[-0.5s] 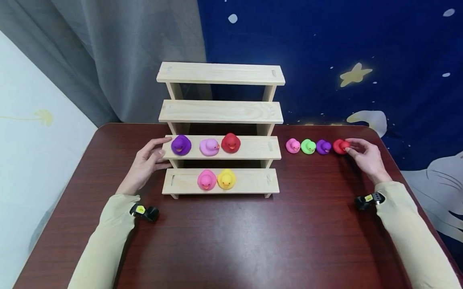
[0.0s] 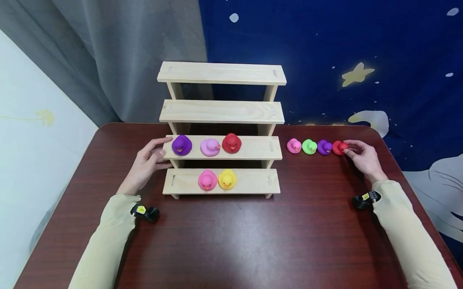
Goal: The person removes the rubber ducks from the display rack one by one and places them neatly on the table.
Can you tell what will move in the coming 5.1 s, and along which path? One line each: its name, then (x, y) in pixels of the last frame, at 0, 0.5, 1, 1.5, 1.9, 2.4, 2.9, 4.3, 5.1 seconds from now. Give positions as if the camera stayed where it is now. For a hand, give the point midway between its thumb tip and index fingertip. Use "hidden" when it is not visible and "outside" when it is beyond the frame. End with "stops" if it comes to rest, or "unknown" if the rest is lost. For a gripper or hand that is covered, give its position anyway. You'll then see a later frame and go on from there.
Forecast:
right hand: (342, 145) (345, 143) (350, 138) (343, 134) (329, 137) (308, 144) (294, 146) (245, 140) (228, 140)

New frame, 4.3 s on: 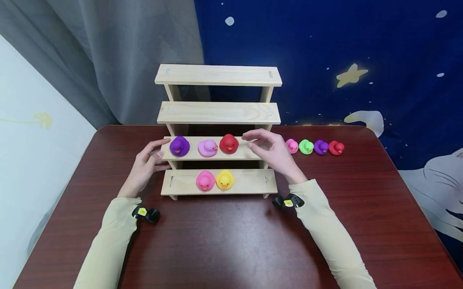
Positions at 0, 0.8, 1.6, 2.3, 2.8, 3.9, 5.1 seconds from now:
red rubber duck: (229, 144) (228, 144) (242, 144) (256, 145) (269, 144) (293, 149) (293, 161)
right hand: (242, 140) (225, 141) (241, 141) (256, 142) (271, 140) (295, 145) (293, 159)

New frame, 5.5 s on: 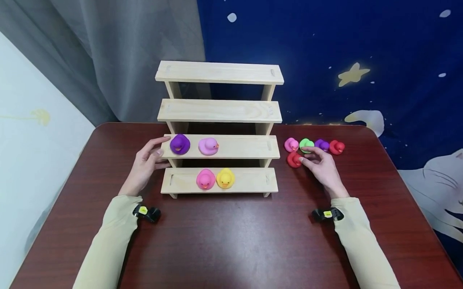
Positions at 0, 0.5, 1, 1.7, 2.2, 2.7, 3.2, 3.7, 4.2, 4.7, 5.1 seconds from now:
light pink rubber duck: (208, 146) (208, 146) (208, 146) (208, 146) (208, 146) (208, 146) (208, 146) (209, 148) (216, 147) (226, 147) (235, 146)
right hand: (297, 153) (293, 145) (283, 141) (262, 138) (240, 142) (220, 142) (205, 141) (206, 144) (214, 144) (226, 144) (235, 144)

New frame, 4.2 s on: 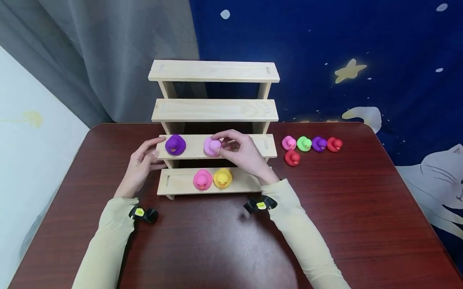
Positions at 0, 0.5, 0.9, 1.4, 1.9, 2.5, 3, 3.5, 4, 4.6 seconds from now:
light pink rubber duck: (212, 147) (223, 146) (231, 146) (248, 146) (267, 147) (282, 147) (293, 151) (299, 155) (307, 158) (309, 160)
right hand: (210, 145) (222, 144) (231, 143) (247, 145) (267, 145) (282, 145) (293, 149) (300, 153) (307, 156) (308, 157)

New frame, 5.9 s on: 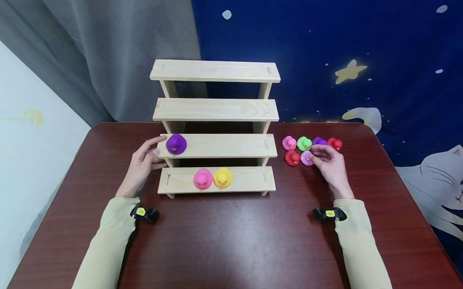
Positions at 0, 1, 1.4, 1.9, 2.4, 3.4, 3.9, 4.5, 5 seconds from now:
right hand: (307, 151) (277, 144) (265, 142) (246, 144) (220, 146) (176, 142) (170, 142) (171, 143) (179, 141)

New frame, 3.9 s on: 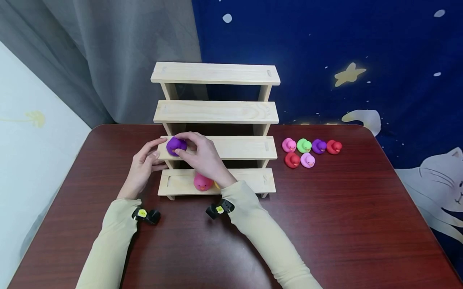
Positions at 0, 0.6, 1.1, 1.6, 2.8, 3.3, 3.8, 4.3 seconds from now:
purple rubber duck: (176, 147) (177, 147) (184, 144) (198, 146) (232, 144) (246, 143) (256, 144) (267, 144)
right hand: (170, 144) (171, 145) (179, 143) (195, 143) (231, 142) (246, 141) (257, 143) (269, 145)

